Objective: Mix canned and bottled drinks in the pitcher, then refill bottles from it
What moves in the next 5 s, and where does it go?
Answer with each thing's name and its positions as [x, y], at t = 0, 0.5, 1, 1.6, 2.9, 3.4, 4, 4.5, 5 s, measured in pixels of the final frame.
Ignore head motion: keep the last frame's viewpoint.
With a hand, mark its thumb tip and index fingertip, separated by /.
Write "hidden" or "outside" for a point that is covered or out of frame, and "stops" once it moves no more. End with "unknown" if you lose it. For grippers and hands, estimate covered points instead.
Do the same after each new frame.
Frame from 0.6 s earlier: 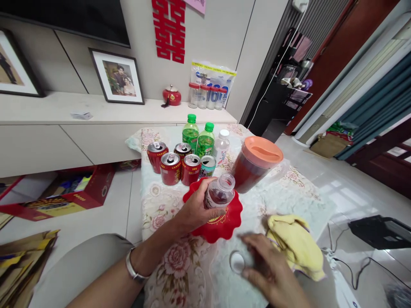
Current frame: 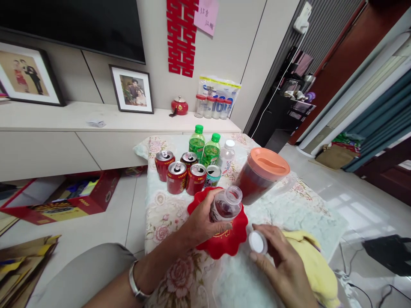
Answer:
clear tea bottle with white label: [225, 207] [225, 208] [225, 208] [226, 207] [226, 208] [227, 209] [228, 213] [230, 215] [229, 212]
white bottle cap: [258, 242] [245, 197] [236, 194] [235, 195] [234, 196] [236, 196] [234, 197] [234, 196] [229, 190]
yellow cloth: [313, 265] [313, 265] [313, 265] [313, 265] [313, 265] [313, 265] [313, 265] [302, 255] [311, 258]
left hand: [234, 226]/[227, 193] [233, 227]/[227, 193] [234, 229]/[229, 195] [233, 229]/[229, 194] [234, 229]/[228, 195] [232, 229]/[229, 195] [234, 227]/[227, 195] [241, 235]/[231, 203] [242, 229]/[228, 201]
right hand: [252, 250]/[252, 231] [239, 207]/[237, 187] [235, 202]/[219, 189] [234, 202]/[225, 193] [231, 207]/[226, 192] [229, 204]/[228, 194] [242, 213]/[240, 191] [295, 262]/[290, 245] [301, 253]/[293, 230]

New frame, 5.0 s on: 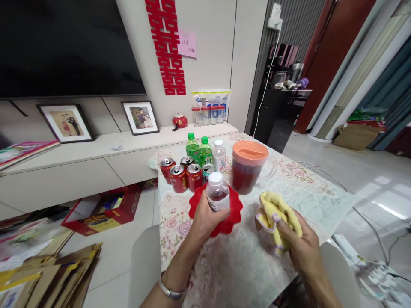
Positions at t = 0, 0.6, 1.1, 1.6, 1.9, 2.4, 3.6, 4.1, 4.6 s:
clear tea bottle with white label: [218, 197] [221, 192] [229, 205] [227, 203] [229, 197] [227, 190] [219, 203] [232, 206] hidden
white bottle cap: [216, 179] [225, 174] [232, 184] [227, 171] [228, 167] hidden [216, 175] [229, 181] hidden
yellow cloth: [278, 219] [241, 196] [247, 187] [248, 201] [253, 194] [233, 197] [241, 216] [254, 206] [264, 216]
left hand: [229, 208]/[218, 189] [238, 202]/[224, 186] [244, 217]/[226, 197] [236, 210]/[228, 191] [246, 211]/[227, 185] [241, 215]/[222, 193] [232, 215]/[212, 194] [241, 219]/[225, 193] unknown
right hand: [277, 219]/[277, 205] [234, 204]/[249, 179] [244, 182]/[239, 178] [244, 197]/[236, 194] [248, 195]/[248, 178] [231, 198]/[241, 173] [239, 209]/[236, 203] [250, 200]/[249, 186] [262, 199]/[257, 197]

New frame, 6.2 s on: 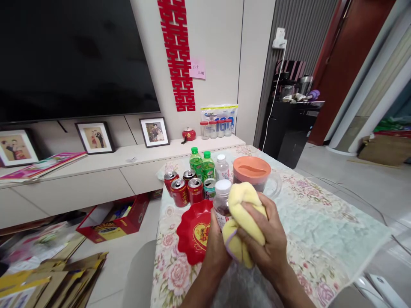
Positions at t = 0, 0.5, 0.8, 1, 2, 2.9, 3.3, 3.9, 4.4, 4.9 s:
clear tea bottle with white label: [223, 212] [230, 219] [229, 218] [229, 218] [237, 223] [220, 218] [214, 211] [214, 200] [210, 205] [225, 216]
white bottle cap: [223, 187] [232, 191] [233, 190] [233, 190] [238, 193] [214, 186] [208, 182] [206, 173] [194, 180] [221, 186]
yellow cloth: [243, 222] [253, 224] [246, 225] [250, 228] [260, 228] [243, 240] [235, 243] [232, 246] [236, 229] [248, 225]
left hand: [234, 211]/[231, 200] [250, 232]/[226, 206] unknown
right hand: [241, 226]/[240, 206] [250, 210]/[247, 202] [244, 221]/[243, 204] [247, 226]/[247, 207] [258, 221]/[257, 199] [245, 221]/[234, 207] [244, 214]/[220, 213] [230, 221]/[222, 212] [232, 223]/[232, 220] [242, 232]/[242, 201]

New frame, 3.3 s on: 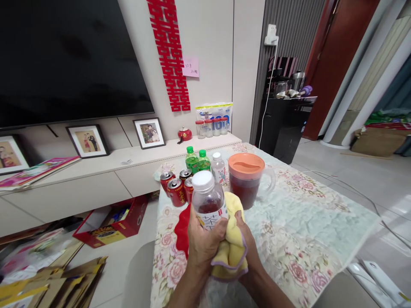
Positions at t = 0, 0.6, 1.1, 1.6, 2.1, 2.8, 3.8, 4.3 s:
clear tea bottle with white label: [209, 208] [209, 197] [206, 203] [221, 212] [220, 213] [219, 215] [219, 216] [219, 219]
white bottle cap: [203, 180] [200, 170] [189, 179] [216, 184] [214, 184] [211, 184] [217, 186] [216, 188]
yellow cloth: [231, 238] [228, 241] [232, 224] [242, 219] [233, 222] [243, 230] [238, 226] [239, 224]
left hand: [226, 213]/[209, 200] [220, 211]/[208, 194] [221, 210]/[198, 193] [236, 228]/[215, 201] unknown
right hand: [239, 209]/[216, 210] [225, 217]/[218, 209] [228, 218]/[228, 216] [236, 226]/[237, 197] [228, 246]/[222, 221] [240, 206]/[232, 209] [231, 235]/[229, 204] [242, 226]/[232, 207]

